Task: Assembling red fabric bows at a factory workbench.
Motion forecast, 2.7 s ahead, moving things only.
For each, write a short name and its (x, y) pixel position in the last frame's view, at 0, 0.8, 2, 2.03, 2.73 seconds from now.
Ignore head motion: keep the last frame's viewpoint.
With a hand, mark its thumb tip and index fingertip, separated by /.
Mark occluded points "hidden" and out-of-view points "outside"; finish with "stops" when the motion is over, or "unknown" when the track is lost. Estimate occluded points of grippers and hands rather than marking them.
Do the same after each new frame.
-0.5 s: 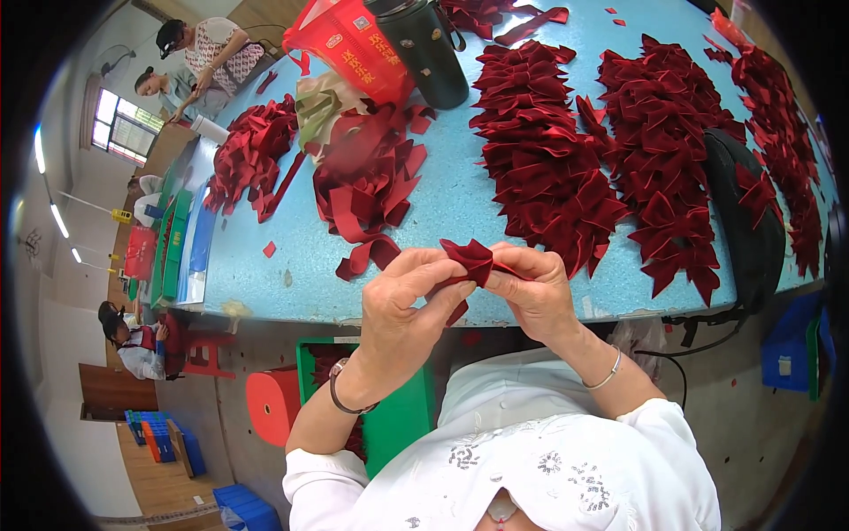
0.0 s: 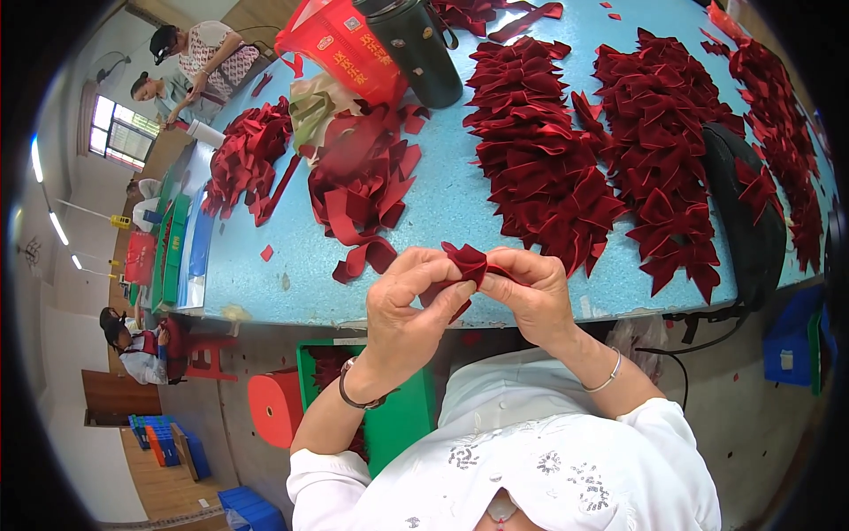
dark red velvet ribbon bow: (468, 264) (473, 273) stops
left hand: (464, 288)/(462, 271) (472, 299)/(469, 284) (472, 304)/(473, 287) (472, 304)/(474, 287) (453, 290)/(453, 275)

